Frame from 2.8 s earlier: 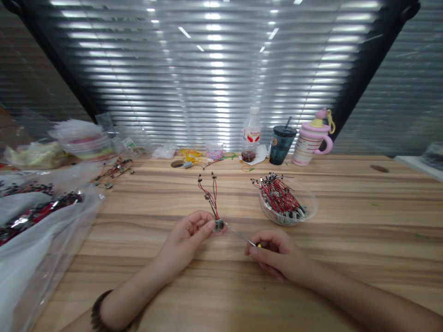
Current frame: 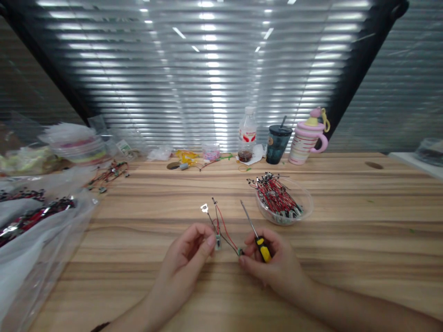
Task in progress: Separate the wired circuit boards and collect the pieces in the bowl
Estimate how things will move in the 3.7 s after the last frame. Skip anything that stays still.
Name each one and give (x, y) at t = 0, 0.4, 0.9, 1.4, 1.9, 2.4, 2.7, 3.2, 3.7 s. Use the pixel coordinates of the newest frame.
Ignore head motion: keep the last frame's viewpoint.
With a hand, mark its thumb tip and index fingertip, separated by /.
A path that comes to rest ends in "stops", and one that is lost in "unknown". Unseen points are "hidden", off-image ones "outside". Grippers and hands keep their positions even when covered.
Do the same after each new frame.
yellow and black screwdriver: (258, 240) (262, 239) (281, 225) (294, 202) (296, 197) (257, 254) (254, 255) (300, 185) (293, 198)
small circuit board with red and black wires: (228, 236) (229, 232) (241, 207) (272, 197) hidden hidden hidden hidden hidden
small circuit board with red and black wires: (214, 227) (205, 218) (207, 213) (209, 214) (215, 217) (243, 252) (233, 251) (278, 188) hidden
right hand: (240, 261)/(247, 245) (244, 259)/(251, 249) (266, 231)/(267, 228) (293, 204)/(288, 204) (283, 203)/(286, 209) (245, 268)/(248, 264) (242, 268)/(242, 270) (294, 193)/(294, 194) (290, 202)/(289, 204)

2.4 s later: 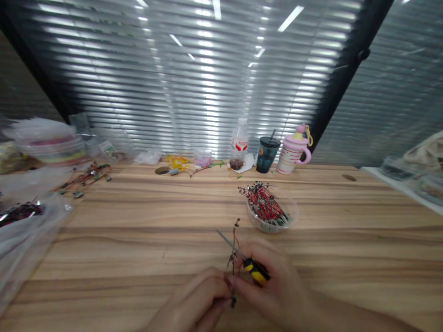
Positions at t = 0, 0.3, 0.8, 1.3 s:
yellow and black screwdriver: (247, 263) (244, 264) (288, 195) (281, 207)
small circuit board with red and black wires: (233, 261) (223, 261) (268, 197) hidden
right hand: (235, 278)/(238, 274) (232, 279)/(232, 280) (282, 203)/(282, 203) (279, 211)/(277, 213)

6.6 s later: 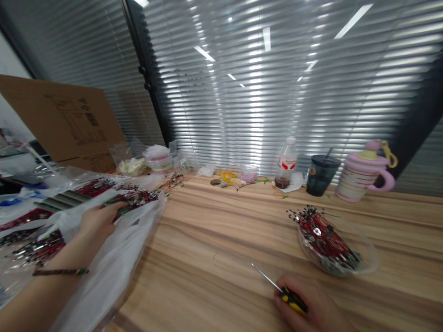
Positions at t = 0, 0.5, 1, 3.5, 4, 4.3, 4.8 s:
green circuit board panel with wires: hidden hidden hidden (216, 241) (216, 241) (216, 241) (231, 239)
white foam packing sheet: (104, 263) (104, 263) (104, 263) hidden (92, 204) stops
right hand: (277, 298)/(278, 305) (278, 296)/(277, 304) (278, 296)/(278, 305) (278, 296)/(277, 305) (277, 295)/(277, 306) (278, 294)/(277, 303) (281, 295)/(275, 285)

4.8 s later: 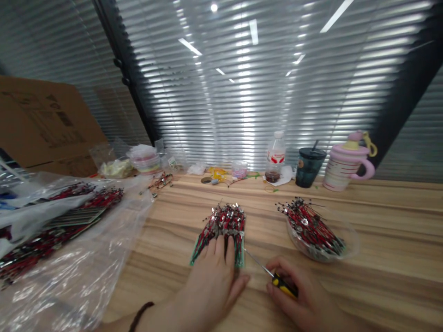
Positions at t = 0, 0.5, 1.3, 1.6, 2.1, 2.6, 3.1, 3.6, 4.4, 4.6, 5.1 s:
yellow and black screwdriver: (276, 279) (282, 254) (293, 246) stops
green circuit board panel with wires: (221, 236) (233, 245) (231, 246) (234, 249) (229, 251) (230, 253) (229, 261) (234, 256) (234, 257) (229, 257) (229, 262)
left hand: (243, 271)/(233, 240) (218, 242)/(223, 238) (223, 250)/(222, 240) (219, 249)/(229, 236) (215, 244)/(217, 245) (217, 259)/(221, 255) (211, 266)/(218, 252) (212, 257)/(226, 243) (210, 261)/(213, 261) (210, 254)/(217, 247) (219, 269)/(220, 268)
right hand: (271, 287)/(266, 278) (291, 265)/(273, 240) (249, 248)/(237, 237) (257, 246)/(248, 243) (259, 257)/(252, 250) (243, 263)/(237, 243) (251, 263)/(245, 253) (259, 261)/(249, 256) (250, 257)/(245, 254) (251, 261)/(245, 257) (246, 263)/(239, 258)

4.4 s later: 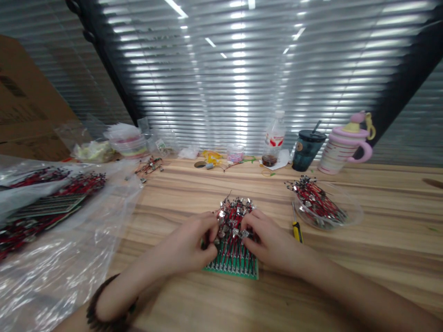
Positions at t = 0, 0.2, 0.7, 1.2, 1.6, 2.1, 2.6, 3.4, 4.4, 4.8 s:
green circuit board panel with wires: (233, 240) (228, 241) (229, 245) (227, 246) (228, 246) (229, 245) (232, 248) (231, 254) stops
left hand: (209, 245)/(212, 245) (208, 239)/(215, 231) (219, 252)/(220, 251) (219, 257)/(218, 258) (224, 262)/(223, 266) (215, 247)/(211, 246) (227, 257)/(222, 249) (211, 260)/(225, 250) (217, 251)/(223, 251) (225, 257)/(234, 249)
right hand: (249, 239)/(244, 237) (250, 243)/(245, 240) (245, 245)/(238, 241) (235, 254)/(221, 245) (228, 255)/(225, 256) (239, 251)/(228, 239) (248, 254)/(240, 242) (253, 262)/(243, 252) (258, 250)/(251, 254) (257, 248)/(250, 253)

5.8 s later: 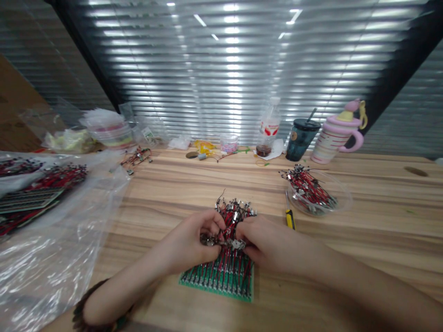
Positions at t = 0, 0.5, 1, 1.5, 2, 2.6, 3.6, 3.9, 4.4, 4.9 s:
green circuit board panel with wires: (224, 252) (224, 256) (224, 257) (225, 248) (220, 240) (219, 241) (217, 248) stops
left hand: (217, 249)/(224, 235) (223, 252)/(220, 248) (220, 252)/(222, 253) (217, 257)/(217, 263) (214, 246)/(220, 246) (215, 245)/(222, 242) (217, 244)/(219, 242) (222, 253)/(227, 249) (225, 253)/(226, 248) (223, 244)/(225, 252)
right hand: (247, 246)/(244, 251) (248, 247)/(246, 255) (244, 256)/(241, 257) (247, 245)/(239, 250) (237, 238)/(229, 241) (237, 242)/(232, 242) (238, 250)/(232, 246) (238, 247)/(234, 246) (237, 246)/(230, 242) (241, 240)/(231, 246)

